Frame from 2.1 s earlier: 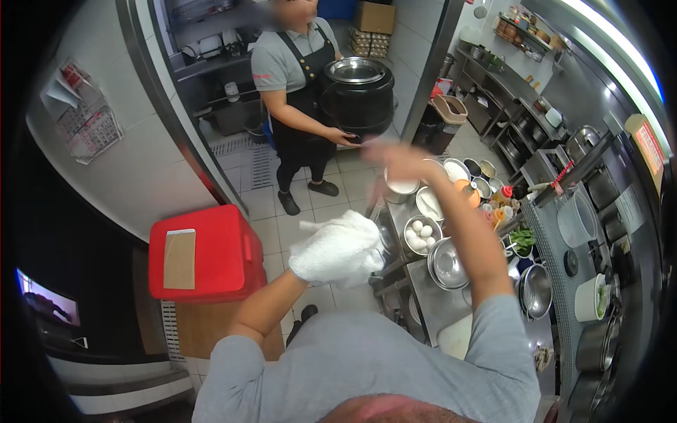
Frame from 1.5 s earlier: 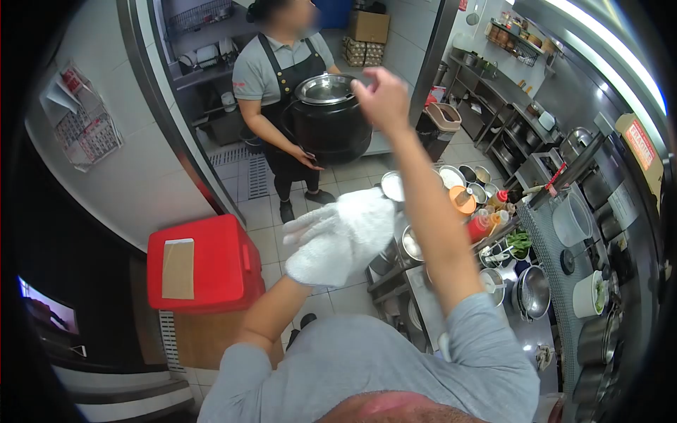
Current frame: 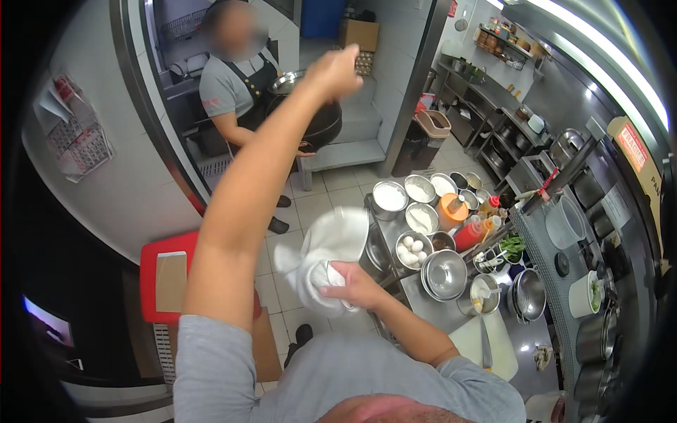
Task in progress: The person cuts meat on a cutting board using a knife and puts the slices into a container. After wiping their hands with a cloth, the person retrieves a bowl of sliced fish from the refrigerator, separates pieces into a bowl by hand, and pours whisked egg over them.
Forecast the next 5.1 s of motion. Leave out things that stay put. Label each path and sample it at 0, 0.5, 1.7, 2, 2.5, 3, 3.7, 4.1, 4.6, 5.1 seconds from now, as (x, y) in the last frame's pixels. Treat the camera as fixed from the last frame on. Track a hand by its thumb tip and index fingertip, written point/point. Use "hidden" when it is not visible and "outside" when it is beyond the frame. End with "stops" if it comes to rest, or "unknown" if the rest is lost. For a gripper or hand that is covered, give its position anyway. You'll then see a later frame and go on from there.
white cloth: (326, 264) (352, 301) (431, 255) (386, 242) (316, 172) (346, 151) (536, 145) (558, 155) (567, 181) (520, 189)
left hand: (348, 85)/(352, 59) (368, 95)/(362, 83) (445, 246)/(459, 227) (399, 214)/(401, 197) (277, 136)/(279, 128) (337, 88)/(351, 95) (566, 89)/(567, 93) (582, 122)/(580, 128) (532, 192)/(533, 185) (528, 171)/(527, 172)
right hand: (324, 287)/(320, 276) (362, 297)/(362, 290) (451, 300)/(453, 274) (426, 275)/(421, 264) (365, 198)/(360, 195) (385, 165)/(390, 157) (581, 157)/(578, 156) (572, 149)/(569, 152) (599, 167)/(594, 169) (589, 171)/(585, 172)

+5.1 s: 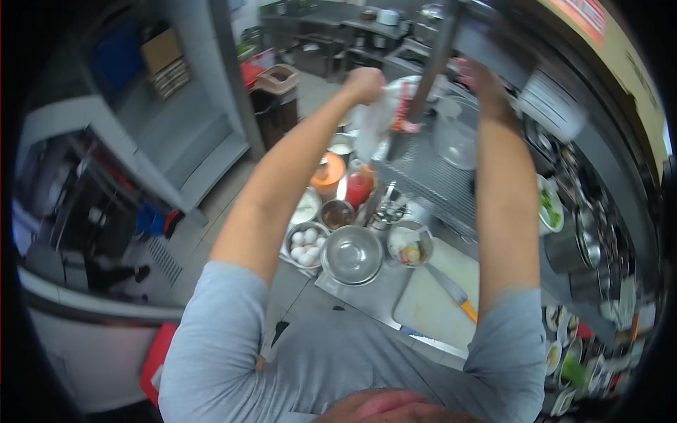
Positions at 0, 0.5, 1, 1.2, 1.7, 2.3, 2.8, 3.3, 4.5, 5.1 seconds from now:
white cloth: (381, 114) (432, 94) stops
white paper order ticket: (552, 106) (552, 106) (552, 106) (552, 106) (552, 106) (552, 106) (548, 149) (508, 173) stops
white paper order ticket: hidden hidden hidden hidden hidden hidden hidden hidden (634, 341) (646, 313)
left hand: (378, 90)/(378, 92) (307, 137)/(307, 129) (57, 218)/(42, 205) unknown
right hand: (470, 44)/(464, 48) (443, 135)/(442, 123) (109, 292)/(106, 289) (101, 314)/(97, 311) (367, 270)/(386, 253) (564, 161)/(558, 167) (555, 158)/(562, 148) (505, 197)/(531, 182) (625, 298)/(624, 295) (632, 257)/(629, 250)

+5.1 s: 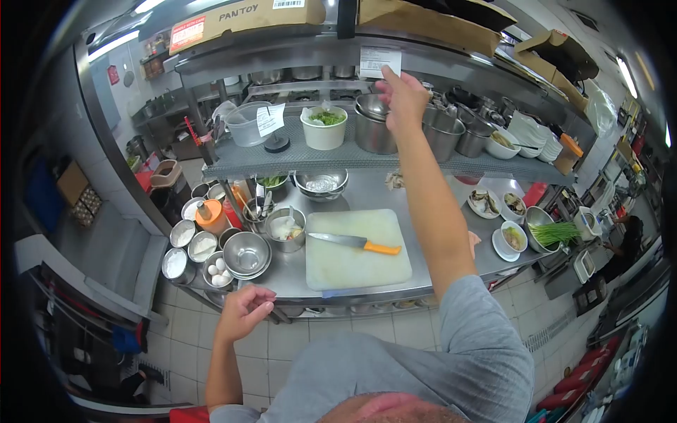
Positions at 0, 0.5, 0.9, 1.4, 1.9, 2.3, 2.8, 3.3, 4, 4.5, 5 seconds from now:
white paper order ticket: (380, 62) (360, 66) hidden hidden hidden hidden hidden hidden hidden hidden hidden
left hand: (271, 305)/(271, 296) (310, 304)/(346, 330) (311, 337)/(325, 332) (291, 315)/(292, 302) (393, 329)/(394, 321) (514, 326)/(513, 325) (578, 301)/(567, 313) (600, 330)/(601, 324) (621, 307)/(621, 307) (629, 296)/(629, 296) (633, 286)/(632, 285)
right hand: (385, 71)/(389, 73) (318, 296)/(319, 290) (370, 320)/(373, 316) (360, 317)/(362, 306) (428, 332)/(429, 320) (505, 346)/(508, 338) (550, 328)/(553, 325) (548, 381)/(546, 386) (596, 344)/(594, 348) (615, 331)/(614, 333) (639, 301)/(640, 303)

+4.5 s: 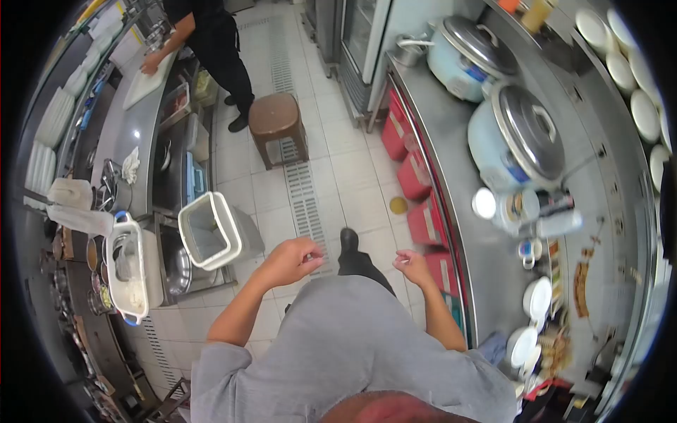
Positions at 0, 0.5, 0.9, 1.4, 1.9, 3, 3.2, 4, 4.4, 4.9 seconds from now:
grey refrigerator door: (328, 26) (328, 26) (328, 26) (328, 26) outside outside outside outside outside outside
left hand: (319, 261)/(317, 255) (295, 110)/(293, 110) (286, 31)/(284, 31) outside outside outside outside outside outside outside
right hand: (394, 263)/(398, 251) (364, 55)/(372, 46) (337, 42)/(343, 38) (317, 14)/(318, 15) (324, 1)/(328, 4) outside outside outside outside outside

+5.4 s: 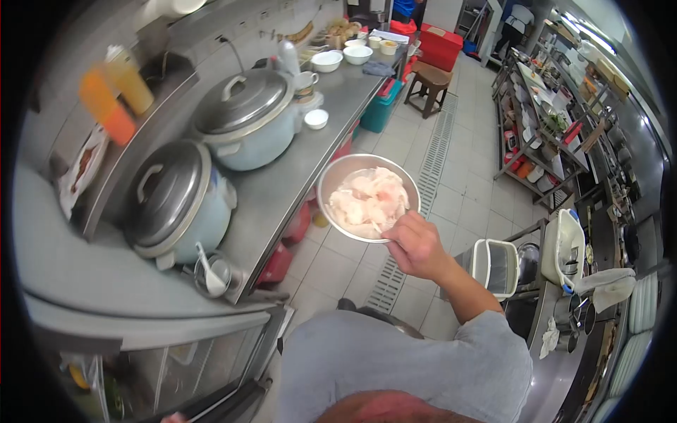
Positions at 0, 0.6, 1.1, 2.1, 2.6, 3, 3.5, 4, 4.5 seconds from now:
steel bowl of sliced fish: (376, 294) (478, 134) (521, 120) (527, 74) (537, 81) (543, 94) stops

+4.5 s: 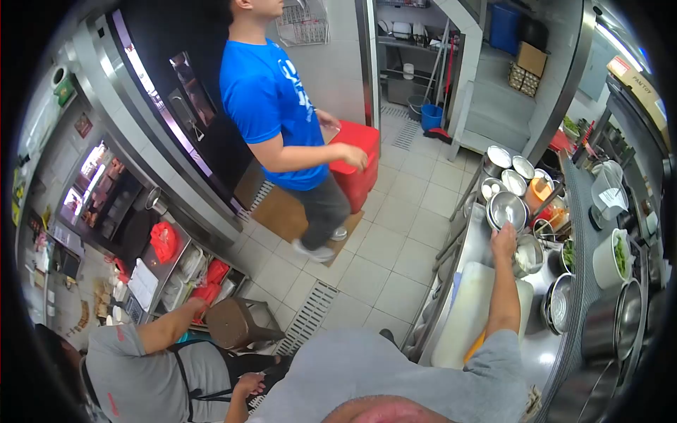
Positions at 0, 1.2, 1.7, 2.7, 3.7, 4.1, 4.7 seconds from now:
empty steel mixing bowl: (508, 210) (513, 198) (460, 273) (437, 401) (445, 392) stops
left hand: (264, 377)/(263, 380) (395, 156)/(403, 156) (350, 222)/(362, 251) (418, 386)/(433, 385) (420, 390)/(425, 382) (413, 377)/(423, 369) (417, 370)/(423, 365)
right hand: (496, 230)/(506, 223) (518, 202)/(518, 205) (436, 277)/(442, 283) outside outside outside outside

